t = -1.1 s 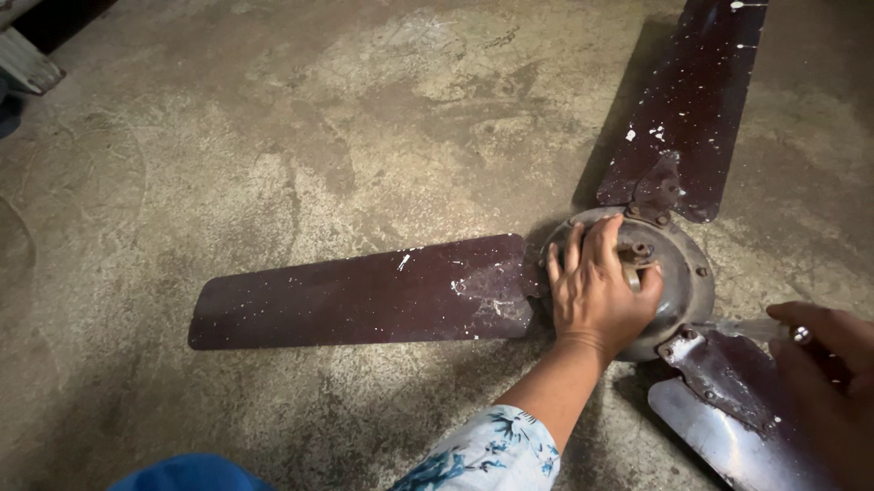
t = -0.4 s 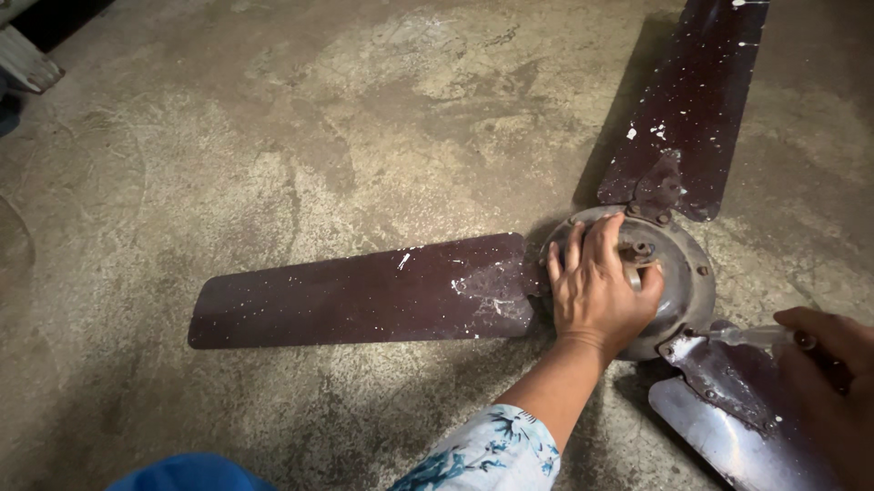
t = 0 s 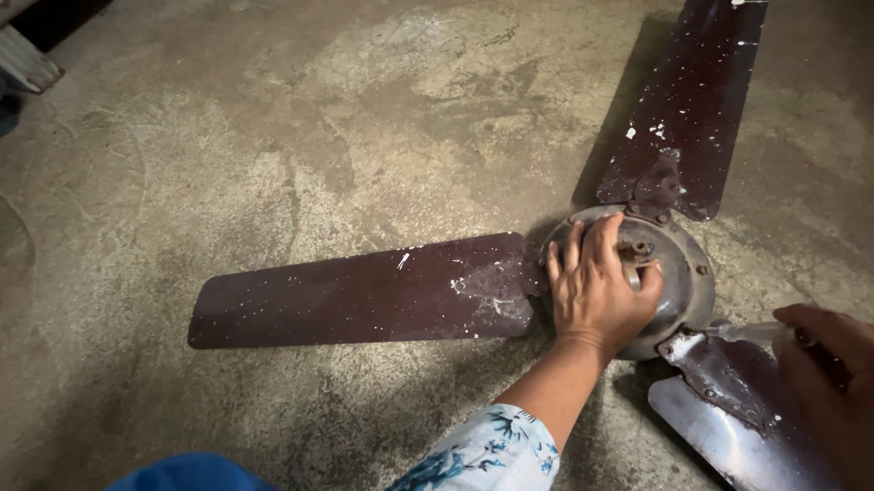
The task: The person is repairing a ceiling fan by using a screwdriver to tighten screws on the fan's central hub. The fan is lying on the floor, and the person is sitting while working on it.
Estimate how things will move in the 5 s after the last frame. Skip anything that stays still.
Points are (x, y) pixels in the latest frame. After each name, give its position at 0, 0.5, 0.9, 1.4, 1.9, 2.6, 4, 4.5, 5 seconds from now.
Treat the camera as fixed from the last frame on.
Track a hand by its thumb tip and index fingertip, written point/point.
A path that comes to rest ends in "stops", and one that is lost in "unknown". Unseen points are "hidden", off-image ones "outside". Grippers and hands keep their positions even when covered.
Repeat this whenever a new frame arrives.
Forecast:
clear-handled screwdriver: (754, 333) (759, 332) (755, 336) (759, 336) (743, 335) (761, 343) (745, 339) (762, 335) (770, 346)
left hand: (649, 265)/(613, 210) (652, 266)/(614, 210) (648, 264)/(613, 208) (651, 267)/(613, 210) (647, 267)/(612, 211) (650, 267)/(611, 212) (651, 270)/(613, 214) (646, 270)/(612, 215) (709, 338)/(722, 317)
right hand: (781, 345)/(782, 317) (787, 345)/(793, 323) (786, 349)/(790, 325) (783, 349)/(791, 323) (775, 339)/(773, 320) (801, 355)/(789, 339) (765, 339)/(773, 318) (766, 344)/(764, 312) (789, 368)/(805, 353)

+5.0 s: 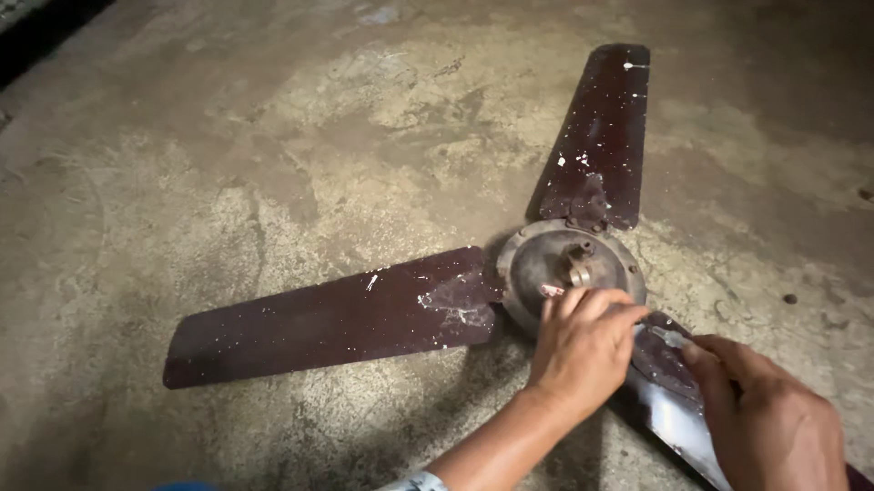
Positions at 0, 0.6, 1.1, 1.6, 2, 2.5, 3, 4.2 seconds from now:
clear-handled screwdriver: (676, 340) (681, 348) (679, 351) (599, 427) (544, 479) (529, 477) (754, 356) (695, 351)
left hand: (632, 338)/(642, 317) (616, 330)/(619, 320) (620, 345)/(624, 333) (627, 348)/(630, 333) (630, 344)/(630, 331) (627, 342)/(626, 330) (626, 343)/(625, 331) (617, 347)/(622, 331)
right hand: (695, 356)/(707, 342) (686, 365)/(708, 346) (698, 367)/(705, 353) (686, 361)/(695, 369) (652, 405)/(670, 431) (560, 481)/(557, 469) (710, 380)/(720, 375) (687, 361)/(688, 353)

